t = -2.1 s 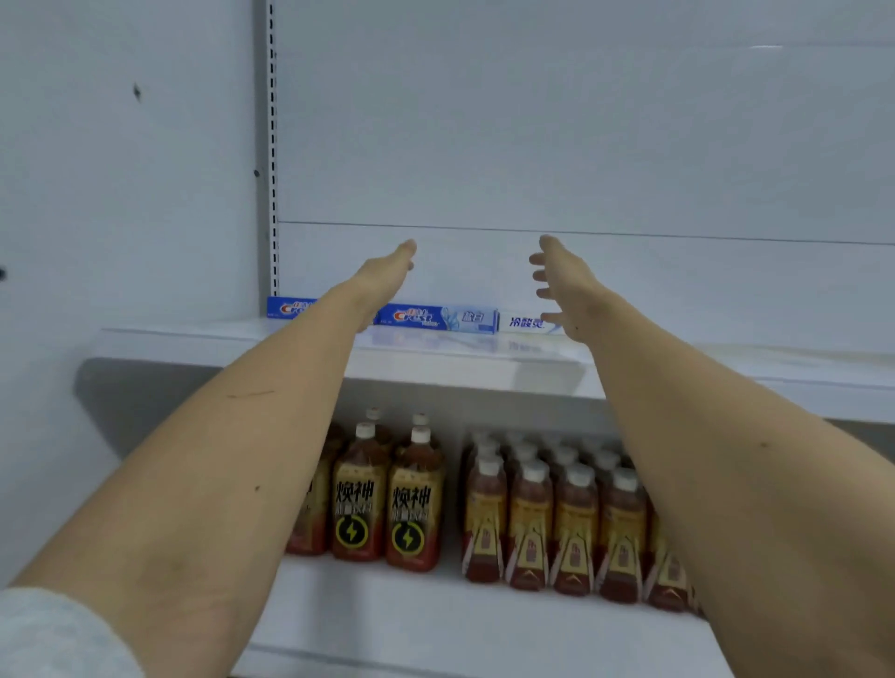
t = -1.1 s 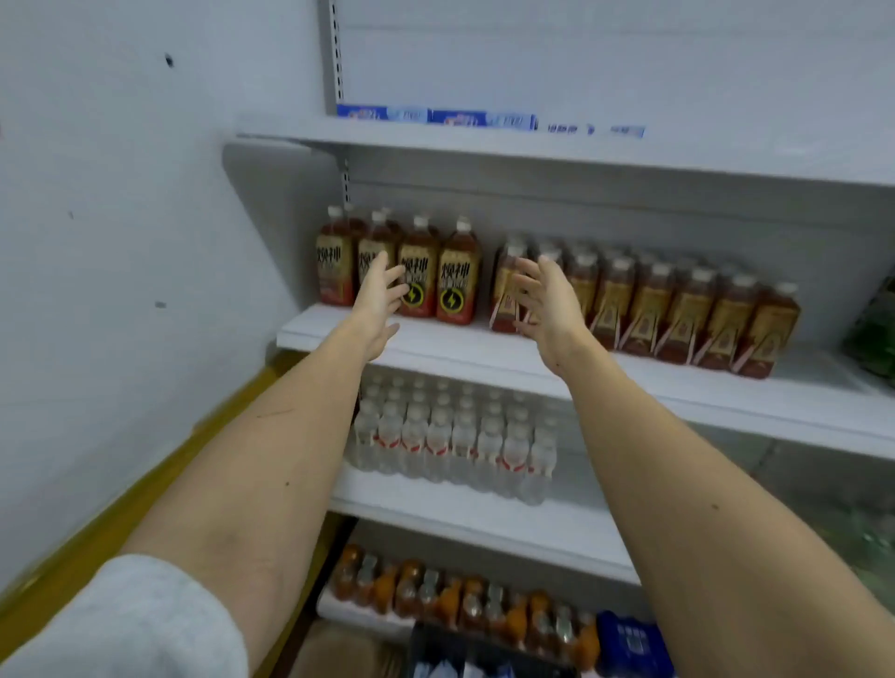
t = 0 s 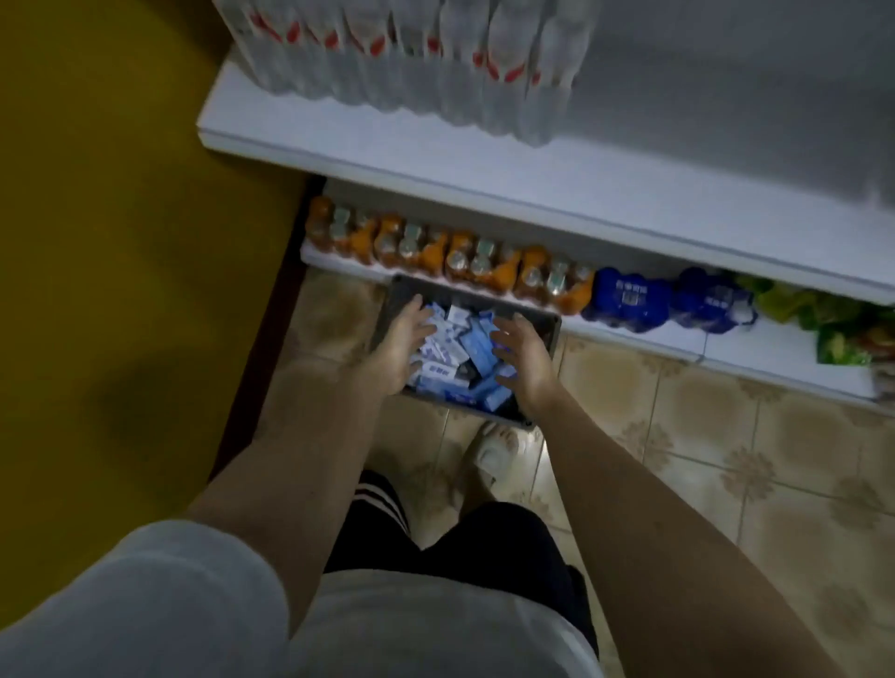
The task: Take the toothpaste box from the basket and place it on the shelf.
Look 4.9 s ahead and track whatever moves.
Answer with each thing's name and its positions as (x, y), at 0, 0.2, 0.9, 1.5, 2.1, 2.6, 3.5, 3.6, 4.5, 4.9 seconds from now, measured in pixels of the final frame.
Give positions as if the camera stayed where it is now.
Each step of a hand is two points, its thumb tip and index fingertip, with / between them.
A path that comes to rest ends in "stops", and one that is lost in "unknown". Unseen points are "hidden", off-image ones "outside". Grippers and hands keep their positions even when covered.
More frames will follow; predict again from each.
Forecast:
blue Crest toothpaste box: hidden hidden (502, 393) (504, 386) (499, 372) (465, 361) (418, 19) outside hidden hidden
left hand: (421, 297)/(434, 313) (427, 343)/(431, 349) (467, 379)/(470, 381) (489, 406)/(484, 394) (478, 363)/(475, 362) (462, 361)/(466, 362) outside outside unknown
right hand: (513, 315)/(493, 321) (499, 356)/(483, 363) (497, 394)/(509, 399) (502, 385)/(496, 394) (503, 363)/(504, 368) (473, 344)/(475, 338) (535, 36)/(517, 20) outside unknown

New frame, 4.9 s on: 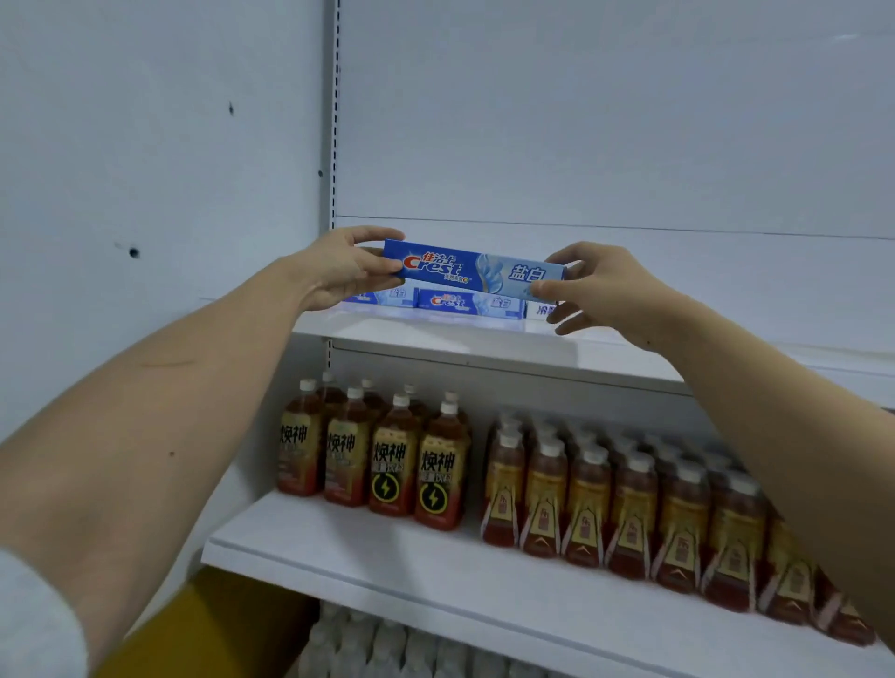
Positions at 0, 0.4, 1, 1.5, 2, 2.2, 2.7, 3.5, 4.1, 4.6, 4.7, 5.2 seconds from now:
blue Crest toothpaste box: (473, 271) (360, 270) (353, 288) stops
left hand: (395, 266)/(403, 244) (318, 266)/(322, 257) (325, 285)/(328, 276) (321, 273)/(325, 275) (336, 238)/(324, 243) (350, 225)/(346, 246) (381, 251)/(396, 275) outside outside outside outside outside
right hand: (527, 286)/(538, 273) (407, 279)/(418, 268) (397, 297)/(403, 289) (398, 294)/(404, 295) (413, 261)/(426, 274) (437, 241)/(448, 264) (506, 252)/(488, 266) outside outside outside outside outside

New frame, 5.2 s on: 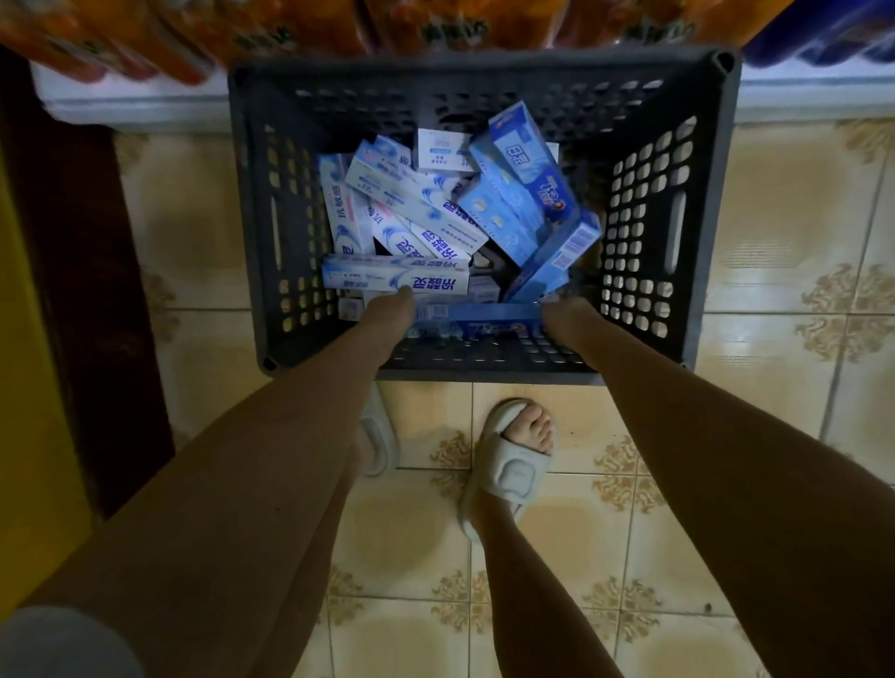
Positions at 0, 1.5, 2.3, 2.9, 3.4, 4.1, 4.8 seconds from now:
blue Crest toothpaste box: (474, 320) (417, 317) hidden hidden hidden hidden hidden
left hand: (406, 285)/(397, 296) (159, 447)/(312, 338) unknown
right hand: (548, 305)/(549, 317) (705, 186)/(689, 135) unknown

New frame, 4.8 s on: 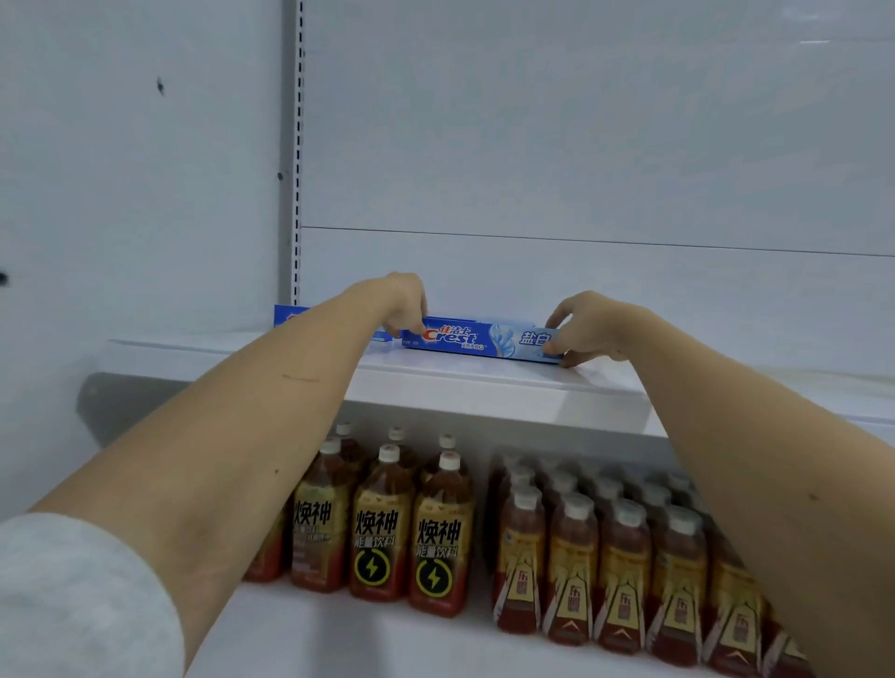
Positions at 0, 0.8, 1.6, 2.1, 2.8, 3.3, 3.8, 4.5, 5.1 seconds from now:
left hand: (429, 332)/(419, 319) (441, 308)/(430, 306) (465, 284)/(466, 311) outside outside outside outside outside outside
right hand: (545, 348)/(546, 335) (558, 324)/(559, 322) (730, 296)/(653, 308) outside outside outside outside outside outside

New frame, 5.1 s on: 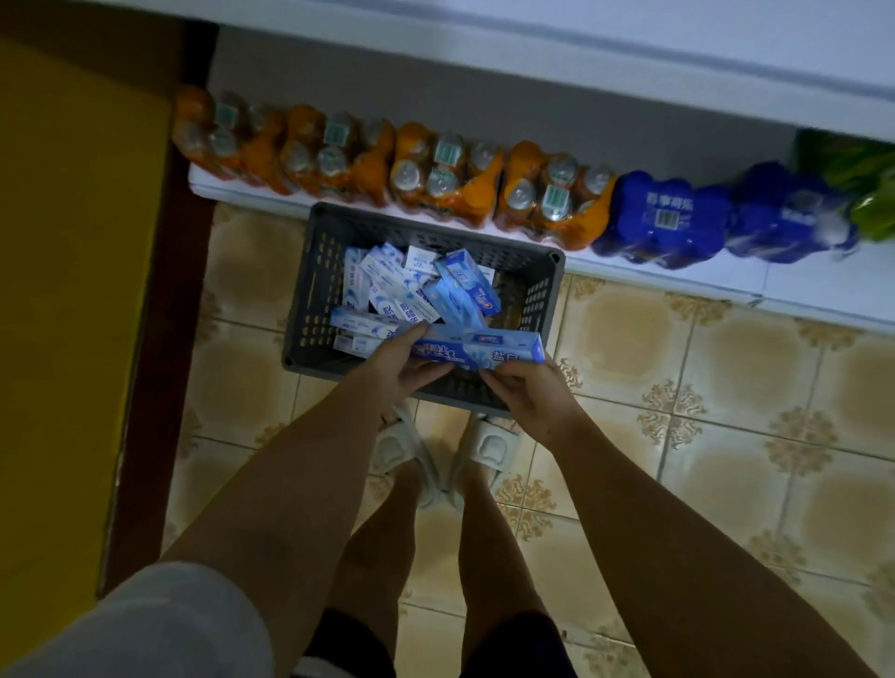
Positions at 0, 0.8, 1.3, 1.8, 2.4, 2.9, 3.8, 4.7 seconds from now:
blue Crest toothpaste box: (473, 348) outside hidden hidden hidden hidden hidden hidden

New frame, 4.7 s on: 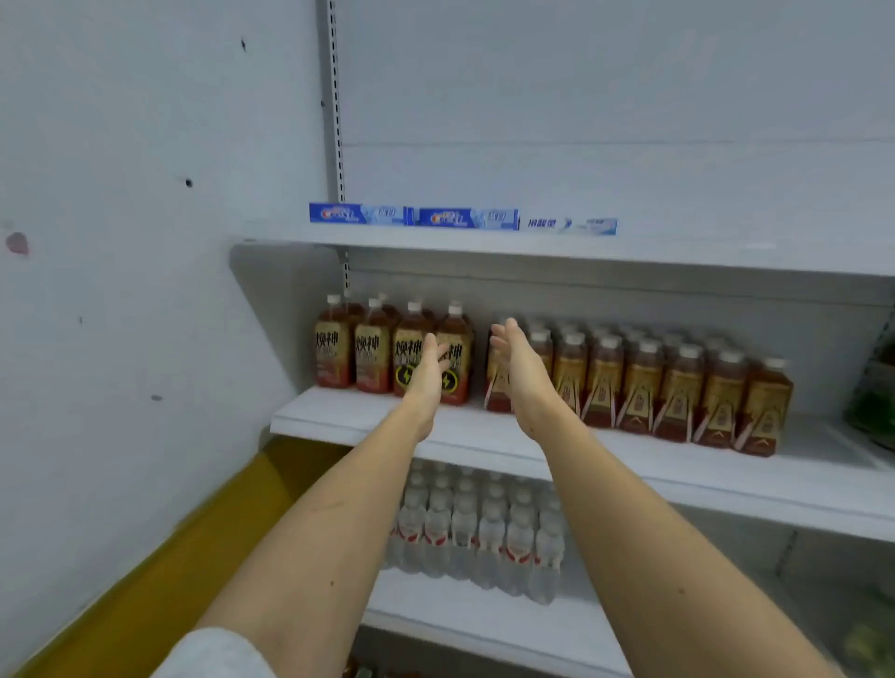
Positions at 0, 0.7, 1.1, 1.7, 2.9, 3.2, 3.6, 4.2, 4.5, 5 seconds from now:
blue Crest toothpaste box: outside outside outside outside outside outside outside (477, 650) (486, 535) (516, 364)
left hand: (428, 343)/(448, 353) (435, 591)/(447, 598) outside outside outside outside outside (417, 634)/(411, 642) (434, 538)/(434, 519) (463, 361)/(453, 334)
right hand: (507, 331)/(491, 335) (512, 593)/(500, 596) outside outside outside outside outside (529, 651)/(521, 626) (539, 565)/(529, 521) (575, 382)/(576, 349)

